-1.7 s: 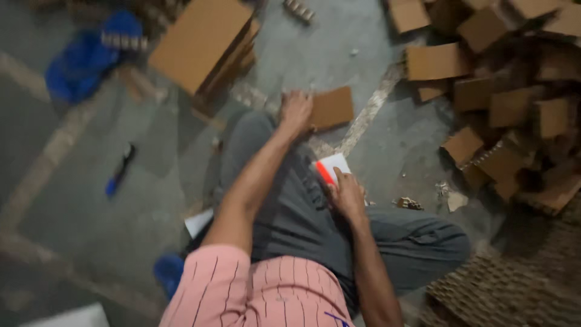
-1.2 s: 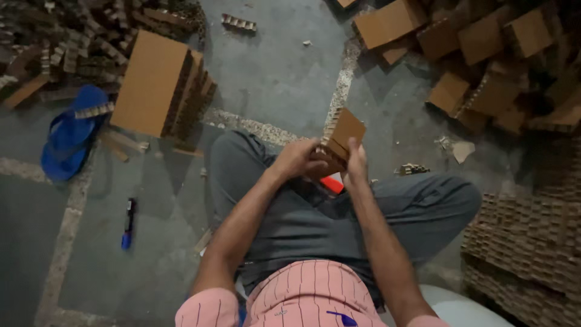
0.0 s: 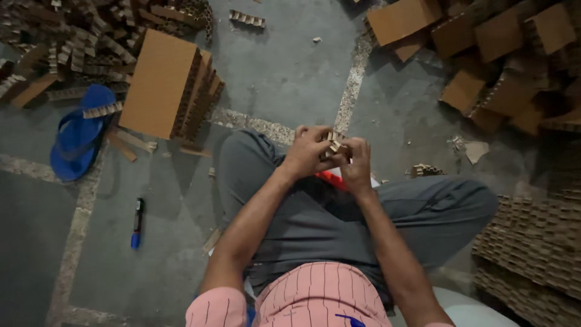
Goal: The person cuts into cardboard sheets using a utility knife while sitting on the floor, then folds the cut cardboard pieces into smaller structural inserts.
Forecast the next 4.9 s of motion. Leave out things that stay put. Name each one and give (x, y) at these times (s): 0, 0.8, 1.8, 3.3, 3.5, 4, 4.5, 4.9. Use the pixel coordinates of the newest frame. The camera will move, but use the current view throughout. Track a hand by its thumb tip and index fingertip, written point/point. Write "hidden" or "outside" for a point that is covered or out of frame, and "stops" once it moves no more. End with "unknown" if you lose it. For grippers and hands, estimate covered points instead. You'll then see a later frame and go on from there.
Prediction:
orange utility knife: (332, 179) (332, 179) (332, 179) (332, 134) (309, 118) (302, 104) (298, 100) (315, 151)
honeycomb cardboard piece: (332, 149) (313, 123) hidden hidden hidden hidden hidden hidden
honeycomb cardboard piece: (159, 84) (159, 84) (159, 84) (301, 111) (301, 107) (304, 107) (307, 104) (302, 104)
left hand: (337, 163)/(332, 147) (318, 138)/(308, 120) (292, 113)/(286, 100) (290, 129)/(281, 97) (286, 117)/(282, 94) (289, 115)/(285, 93) (290, 113)/(288, 91) (290, 119)/(286, 91)
right hand: (336, 152)/(343, 142) (373, 133)/(384, 121) (522, 70)/(526, 65) (328, 147)/(332, 131) (309, 136)/(309, 110) (303, 123)/(300, 99) (298, 107)/(294, 88) (321, 169)/(315, 145)

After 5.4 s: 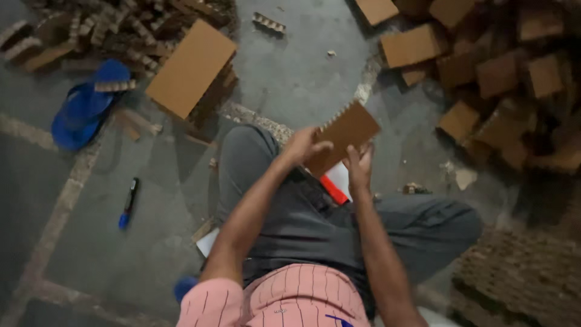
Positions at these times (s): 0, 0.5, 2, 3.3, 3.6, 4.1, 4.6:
orange utility knife: (333, 190) (333, 190) (333, 190) (339, 164) (367, 153) (321, 116) (315, 101)
honeycomb cardboard piece: (341, 138) (352, 152) (332, 158) hidden hidden hidden hidden
honeycomb cardboard piece: (192, 68) (192, 68) (192, 68) (260, 50) (309, 109) (315, 111) (317, 108)
left hand: (331, 148)/(322, 131) (338, 162)/(339, 153) (328, 162)/(336, 146) (249, 85)/(239, 62) (300, 103)/(298, 83) (304, 129)/(307, 97) (308, 117)/(308, 95)
right hand: (352, 150)/(360, 141) (369, 146)/(356, 144) (347, 130)/(346, 130) (339, 170)/(343, 160) (365, 159)/(365, 151) (324, 137)/(328, 112) (320, 124)/(323, 101)

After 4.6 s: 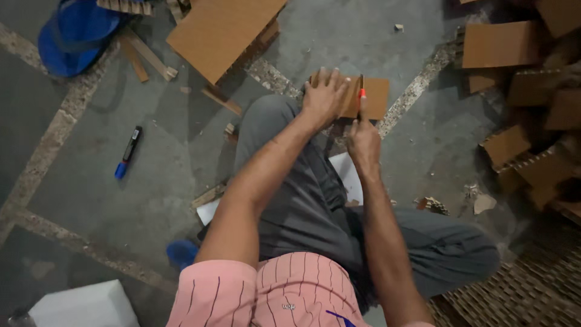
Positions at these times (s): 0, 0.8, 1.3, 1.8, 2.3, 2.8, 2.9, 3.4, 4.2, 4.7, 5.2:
orange utility knife: (362, 100) (362, 96) (356, 145) (359, 187) stops
honeycomb cardboard piece: (353, 96) (356, 96) (354, 92) (371, 117) (390, 155) (382, 156) (379, 155) (376, 158) (370, 147) (389, 156) hidden
left hand: (340, 104)/(347, 78) (340, 102)/(348, 77) (336, 108)/(348, 77) (356, 127)/(348, 113) (367, 172)/(377, 155) (376, 173)/(383, 157) (377, 176)/(383, 159) (376, 173)/(387, 155) (362, 157)/(377, 138) (371, 146)/(369, 136) (286, 54)/outside
right hand: (355, 121)/(366, 96) (357, 111)/(366, 87) (356, 167)/(358, 139) (372, 158)/(388, 146) (415, 158)/(399, 147) (397, 165)/(401, 155) (389, 167)/(396, 156) (397, 158)/(393, 156) (468, 94)/(465, 80) (433, 162)/(425, 159) (393, 167)/(397, 159)

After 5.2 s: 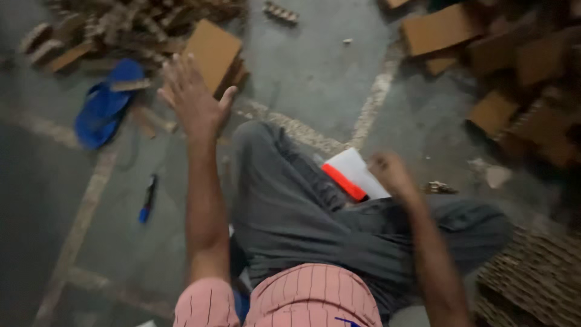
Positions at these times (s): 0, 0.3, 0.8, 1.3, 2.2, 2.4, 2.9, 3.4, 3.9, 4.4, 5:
orange utility knife: (344, 183) (335, 180) (361, 160) (323, 115) (319, 108) (323, 114) (330, 161) (348, 177) stops
honeycomb cardboard piece: (209, 56) (222, 64) (322, 116) (324, 114) (324, 112) (324, 112) (315, 101) (346, 137) (351, 147) (345, 146) (337, 118)
left hand: (235, 90)/(191, 59) (234, 98)/(197, 63) (312, 135)/(310, 100) (314, 131)/(312, 100) (312, 125)/(313, 99) (314, 118)/(315, 94) (304, 101)/(301, 88) (340, 146)/(339, 129) (333, 164)/(346, 148) (343, 163)/(346, 146) (333, 141)/(332, 122)
right hand: (369, 166)/(372, 159) (343, 192)/(349, 180) (360, 174)/(366, 156) (326, 135)/(330, 111) (324, 118)/(325, 99) (329, 137)/(329, 112) (341, 175)/(342, 157) (359, 129)/(362, 121) (370, 138)/(360, 135) (350, 149)/(358, 143) (395, 141)/(400, 140)

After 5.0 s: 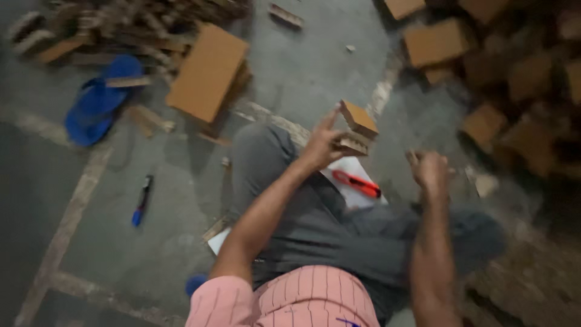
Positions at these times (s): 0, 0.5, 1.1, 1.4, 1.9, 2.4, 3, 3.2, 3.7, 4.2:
orange utility knife: (356, 183) (356, 183) (356, 183) (356, 183) (372, 167) (387, 164) (363, 164) (372, 162) (377, 164) (348, 121)
honeycomb cardboard piece: (356, 130) (354, 159) (568, 48) hidden hidden hidden hidden hidden hidden hidden
honeycomb cardboard piece: (207, 73) (207, 73) (207, 73) (207, 73) (323, 78) (343, 92) (346, 134) (353, 136) (343, 110) (342, 115)
left hand: (351, 153)/(352, 134) (346, 164)/(358, 148) (331, 116)/(330, 108) (257, 76)/(231, 53) (304, 114)/(296, 71) (325, 103)/(336, 111) (332, 132)/(314, 130) (355, 140)/(330, 128) (329, 136)/(337, 99) (331, 123)/(334, 100)
right hand: (410, 156)/(414, 156) (365, 116)/(366, 102) outside (383, 165)/(390, 154) (363, 169)/(371, 160) (382, 161)/(389, 153) (361, 172)/(367, 159) (361, 170)/(369, 160) (373, 167)/(384, 158) (349, 145)/(358, 119)

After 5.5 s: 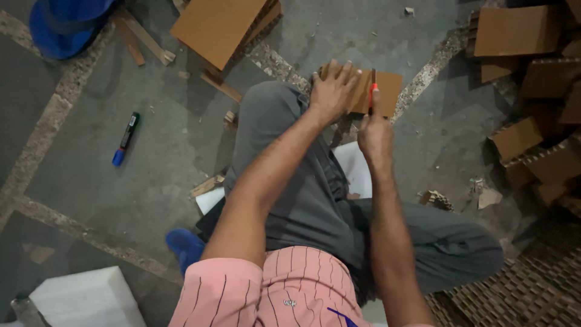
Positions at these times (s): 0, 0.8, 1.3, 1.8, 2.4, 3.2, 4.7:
orange utility knife: (372, 96) (359, 160) (370, 188) stops
honeycomb cardboard piece: (364, 92) (359, 90) (392, 152) (390, 157) (391, 163) (381, 125) hidden
left hand: (348, 102)/(360, 68) (347, 111)/(355, 67) (378, 161)/(381, 133) (373, 175)/(383, 160) (382, 176)/(390, 163) (376, 142)/(378, 120) (273, 22)/outside
right hand: (368, 115)/(378, 87) (356, 176)/(363, 152) (402, 150)/(421, 142) (407, 157)/(396, 148) (393, 166)/(401, 159) (433, 161)/(439, 163) (376, 165)/(385, 152)

